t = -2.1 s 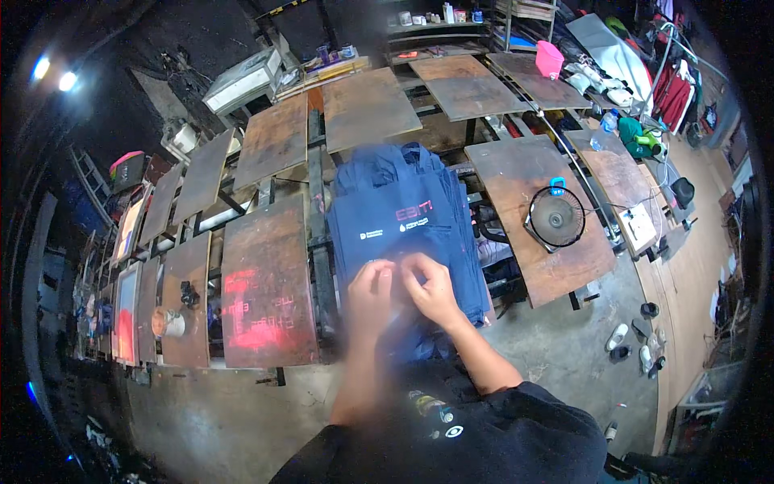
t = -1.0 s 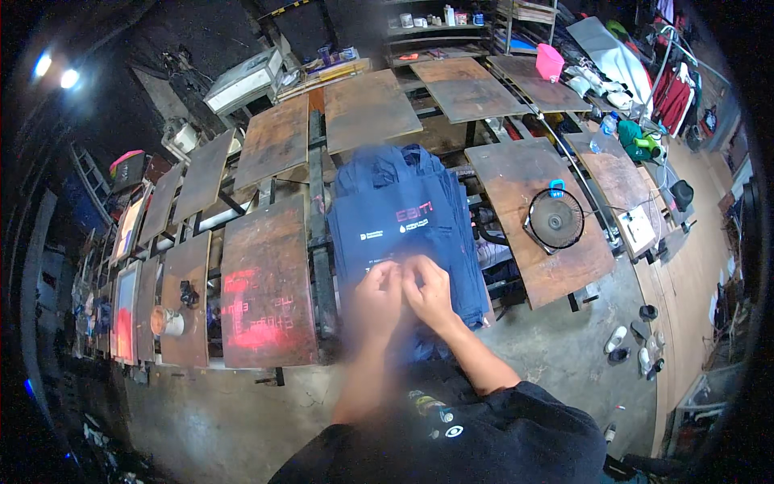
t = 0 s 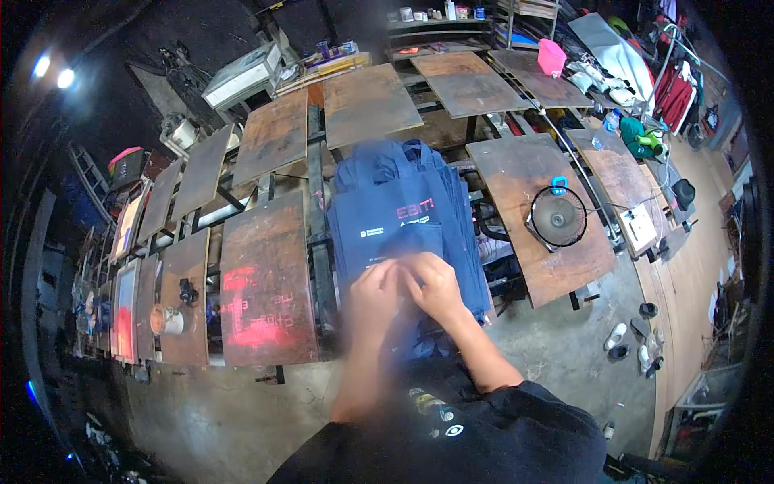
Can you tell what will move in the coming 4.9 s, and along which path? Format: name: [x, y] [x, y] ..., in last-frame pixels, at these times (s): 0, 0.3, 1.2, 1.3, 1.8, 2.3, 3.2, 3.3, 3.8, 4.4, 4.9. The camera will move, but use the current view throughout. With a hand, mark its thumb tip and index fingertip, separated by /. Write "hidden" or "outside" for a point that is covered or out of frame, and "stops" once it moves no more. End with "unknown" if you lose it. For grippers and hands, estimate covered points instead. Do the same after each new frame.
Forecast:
navy blue printed tote bag: [405, 296] [405, 297] [405, 297] [405, 296] [402, 288] [406, 292] [403, 293] [402, 295] [383, 305] [346, 317] [314, 332]
left hand: [393, 268]/[390, 262] [394, 268]/[392, 261] [395, 269]/[393, 264] [395, 269]/[393, 264] [388, 260]/[387, 258] [390, 260]/[387, 254] [377, 262]/[376, 260] [377, 265]/[376, 263] [364, 273]/[367, 279] [317, 282]/[329, 292] [287, 299]/[301, 307]
right hand: [407, 269]/[407, 261] [407, 268]/[410, 261] [407, 269]/[407, 263] [408, 269]/[408, 262] [405, 261]/[407, 253] [402, 261]/[402, 252] [393, 259]/[396, 254] [391, 264]/[393, 260] [381, 277]/[376, 279] [339, 288]/[340, 289] [303, 312]/[309, 318]

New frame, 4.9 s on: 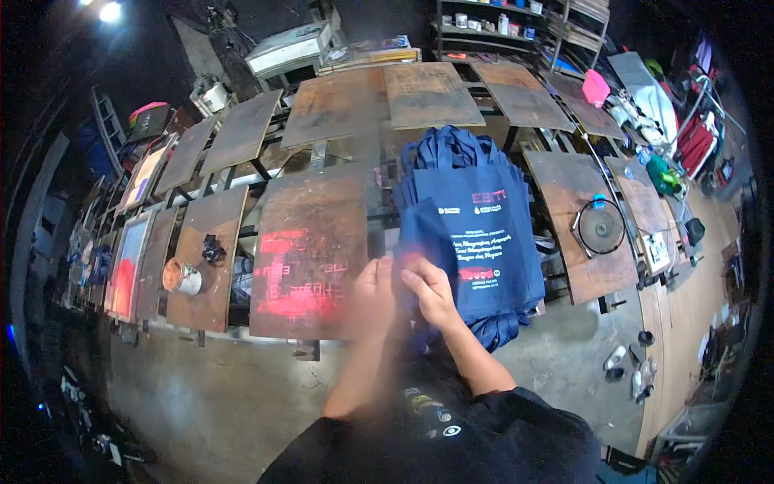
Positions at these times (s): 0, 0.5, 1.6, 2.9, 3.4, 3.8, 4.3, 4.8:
navy blue printed tote bag: [409, 296] [432, 300] [510, 281] [394, 353] [308, 411] [259, 406] [207, 371] [201, 323]
left hand: [384, 258]/[394, 270] [409, 256]/[420, 265] [484, 250]/[488, 255] [391, 388]/[382, 381] [310, 437]/[306, 436] [287, 442]/[280, 435] [222, 390]/[216, 387] [188, 346]/[195, 343]
right hand: [404, 273]/[405, 281] [435, 270]/[435, 277] [514, 260]/[507, 259] [392, 353]/[391, 346] [271, 380]/[269, 376] [240, 391]/[238, 390] [206, 370]/[206, 368] [213, 295]/[210, 293]

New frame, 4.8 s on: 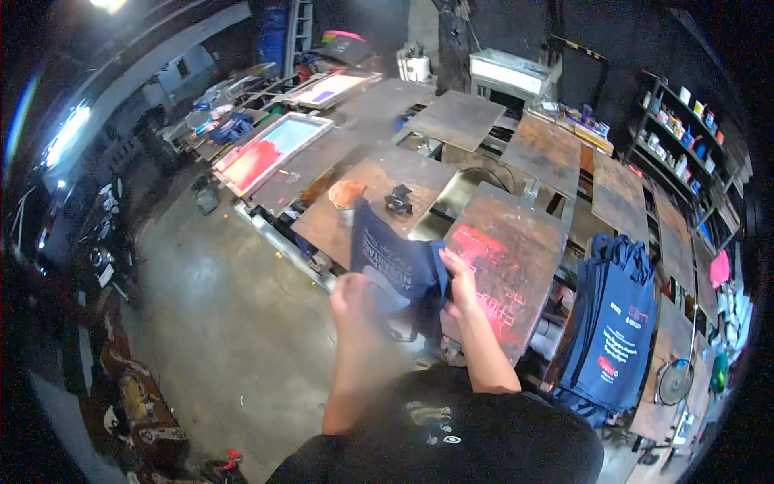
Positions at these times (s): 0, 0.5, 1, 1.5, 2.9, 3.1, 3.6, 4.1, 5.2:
navy blue printed tote bag: [397, 269] [438, 272] [410, 250] [390, 257] [420, 223] [449, 229] [521, 173] [466, 260] [468, 277]
left hand: [356, 278]/[363, 280] [401, 243]/[404, 242] [374, 211]/[376, 213] [359, 217]/[362, 218] [397, 153]/[394, 154] [442, 156]/[438, 151] [449, 145]/[461, 143] [418, 282]/[422, 268] [418, 303]/[426, 290]
right hand: [442, 254]/[433, 249] [499, 235]/[484, 230] [470, 242]/[483, 241] [458, 283]/[456, 282] [502, 242]/[500, 243] [526, 232]/[525, 234] [577, 250]/[577, 247] [484, 322]/[486, 317] [484, 341]/[487, 337]

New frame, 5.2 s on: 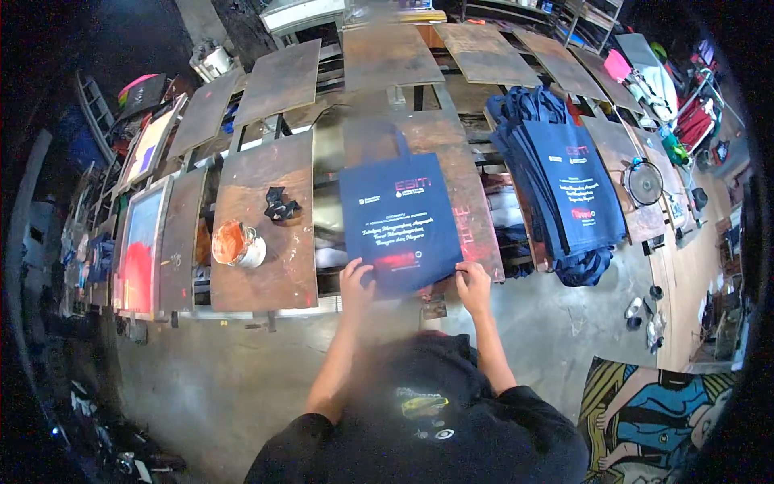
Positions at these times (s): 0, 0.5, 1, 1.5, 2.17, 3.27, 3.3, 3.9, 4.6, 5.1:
navy blue printed tote bag: [399, 227] [412, 225] [420, 203] [424, 232] [422, 237] [368, 234] [367, 234] [372, 233] [390, 228] [389, 227]
left hand: [373, 284]/[370, 268] [392, 272]/[391, 264] [421, 243]/[418, 230] [416, 303]/[414, 290] [384, 284]/[385, 259] [334, 238]/[344, 236] [333, 235]/[345, 232] [326, 269]/[324, 259] [350, 281]/[344, 276] [352, 285]/[347, 281]
right hand: [460, 273]/[460, 267] [489, 240]/[499, 222] [480, 263]/[471, 252] [439, 281]/[438, 272] [490, 192]/[463, 194] [410, 283]/[415, 288] [409, 282]/[413, 289] [421, 268]/[417, 264] [447, 264]/[452, 249] [449, 264]/[454, 251]

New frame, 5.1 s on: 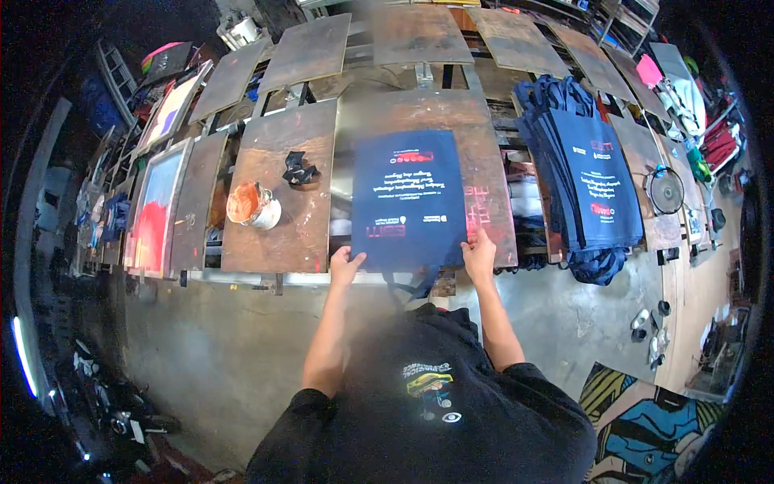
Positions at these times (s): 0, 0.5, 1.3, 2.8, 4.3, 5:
left hand: [364, 255]/[360, 250] [366, 257]/[361, 252] [367, 257]/[352, 244] [410, 240]/[382, 220] [406, 232]/[378, 215] [350, 263]/[353, 260]
right hand: [464, 244]/[470, 232] [468, 249]/[475, 241] [468, 247]/[473, 240] [362, 198]/[361, 179] [418, 209]/[436, 181] [435, 254]/[437, 226]

